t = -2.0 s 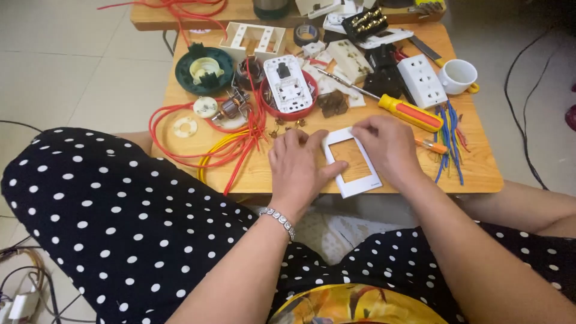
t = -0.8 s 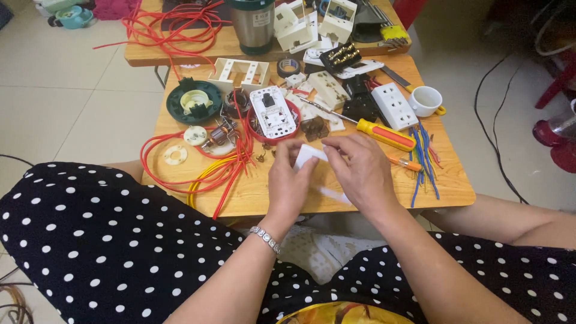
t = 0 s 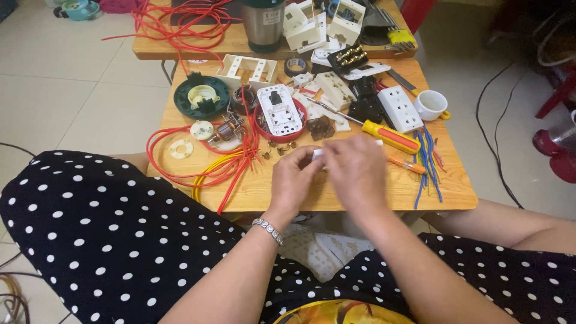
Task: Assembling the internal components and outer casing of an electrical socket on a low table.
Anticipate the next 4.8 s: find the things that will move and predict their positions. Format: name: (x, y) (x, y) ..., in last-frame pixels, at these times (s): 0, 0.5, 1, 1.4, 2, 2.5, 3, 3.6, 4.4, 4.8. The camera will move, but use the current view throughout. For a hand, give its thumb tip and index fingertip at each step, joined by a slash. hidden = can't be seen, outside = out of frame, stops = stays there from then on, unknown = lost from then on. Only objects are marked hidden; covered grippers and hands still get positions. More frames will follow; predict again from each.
white rectangular socket faceplate frame: (347, 157) (346, 154) (345, 152) (344, 153) (346, 148) (348, 150) (343, 169) (338, 187) (329, 185) (326, 184)
left hand: (324, 163)/(324, 153) (323, 161)/(324, 155) (322, 161)/(323, 158) (327, 163)/(324, 159) (321, 161)/(322, 159) (324, 160)/(324, 160) (344, 176)/(332, 146) (322, 160)/(324, 157) (323, 161)/(318, 154) (317, 160)/(312, 157)
right hand: (325, 151)/(327, 149) (326, 150)/(327, 149) (326, 147)/(327, 145) (352, 136)/(351, 135) (313, 156)/(316, 153) (313, 153)/(315, 150) (356, 128)/(359, 125) (313, 151)/(311, 147) (339, 149)/(336, 153) (343, 150)/(342, 151)

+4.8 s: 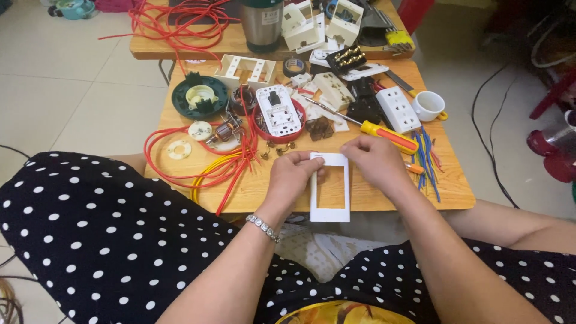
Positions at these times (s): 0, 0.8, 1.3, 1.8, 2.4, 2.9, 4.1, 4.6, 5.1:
white rectangular socket faceplate frame: (330, 187) (342, 155) (343, 138) (342, 141) (344, 135) (337, 161) (337, 177) (338, 172) (340, 171)
left hand: (321, 163)/(316, 159) (343, 141)/(336, 136) (340, 142)/(337, 134) (340, 145)/(337, 138) (337, 137)/(336, 136) (335, 144)/(331, 135) (313, 146)/(320, 148) (310, 145)/(308, 145) (310, 152)/(313, 151)
right hand: (348, 153)/(346, 154) (356, 122)/(353, 120) (363, 116)/(364, 112) (353, 113)/(358, 114) (327, 137)/(330, 135) (330, 132)/(334, 130) (321, 156)/(320, 152) (346, 152)/(345, 151) (334, 144)/(335, 142)

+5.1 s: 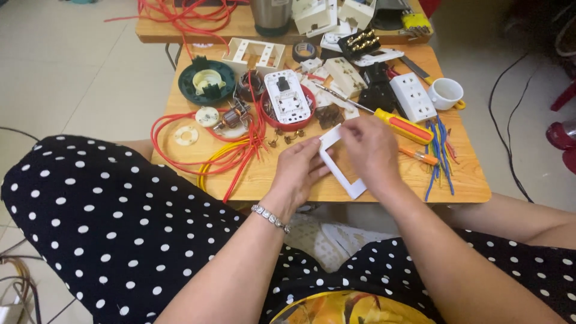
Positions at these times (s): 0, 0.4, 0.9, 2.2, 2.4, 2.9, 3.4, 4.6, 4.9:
white rectangular socket faceplate frame: (347, 160) (346, 159) (339, 147) (352, 150) (354, 157) (345, 130) (346, 128) (334, 140) (341, 137)
left hand: (317, 140)/(319, 139) (315, 139)/(317, 140) (311, 136)/(314, 138) (331, 144)/(324, 125) (338, 151)/(332, 134) (344, 133)/(329, 94) (343, 135)/(326, 95) (333, 150)/(334, 142) (324, 148)/(323, 129)
right hand: (341, 132)/(343, 131) (336, 137)/(338, 136) (319, 148)/(321, 147) (360, 117)/(360, 114) (344, 127)/(345, 125) (343, 123)/(344, 120) (339, 130)/(339, 125) (340, 128)/(340, 125) (373, 118)/(371, 115)

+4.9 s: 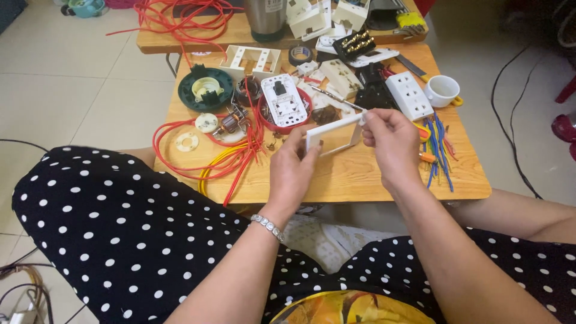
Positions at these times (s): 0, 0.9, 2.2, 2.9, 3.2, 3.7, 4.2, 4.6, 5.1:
white rectangular socket faceplate frame: (336, 138) (330, 141) (343, 155) (356, 168) (352, 176) (356, 165) (363, 164) stops
left hand: (318, 149)/(318, 130) (316, 153)/(317, 145) (346, 182)/(323, 150) (343, 162)/(327, 139) (346, 186)/(318, 156) (353, 181)/(334, 141) stops
right hand: (367, 117)/(365, 115) (334, 126)/(331, 123) (366, 140)/(364, 130) (362, 152)/(359, 138) (343, 158)/(341, 144) (344, 154)/(346, 153) (342, 166)/(345, 166) (342, 168)/(343, 168) (344, 158)/(344, 161)

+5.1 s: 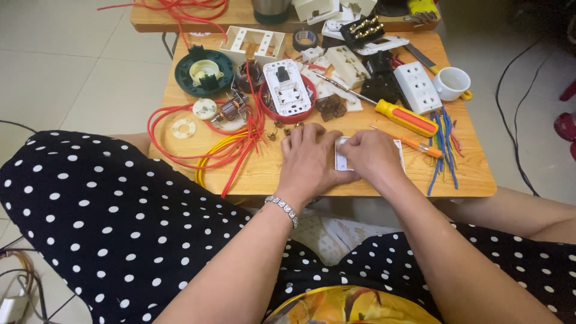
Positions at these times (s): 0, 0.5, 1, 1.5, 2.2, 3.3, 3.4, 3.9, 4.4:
right hand: (347, 151)/(347, 154) (348, 149)/(348, 151) (347, 156)/(349, 159) (350, 153)/(348, 156) (357, 161)/(360, 163) (353, 146)/(356, 146) (362, 148)/(364, 148) (359, 143)/(363, 146) (359, 143)/(361, 146)

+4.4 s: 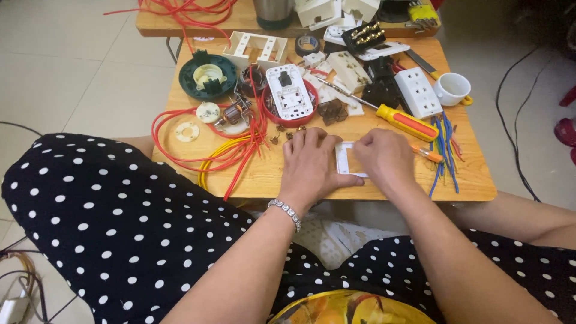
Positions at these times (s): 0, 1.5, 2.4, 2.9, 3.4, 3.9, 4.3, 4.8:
white rectangular socket faceplate frame: (368, 159) (359, 152) hidden hidden hidden hidden hidden hidden
left hand: (365, 181)/(338, 143) (361, 177)/(323, 146) (363, 212)/(366, 172) (360, 185)/(358, 167) (358, 171)/(358, 158) (360, 143)/(362, 131) (357, 128)/(360, 122) (359, 131)/(361, 125)
right hand: (361, 147)/(362, 150) (398, 142)/(398, 144) (387, 156)/(386, 149) (382, 154)/(382, 150) (382, 138)/(382, 133) (379, 86)/(372, 83) (365, 73)/(371, 76) (349, 81)/(367, 76)

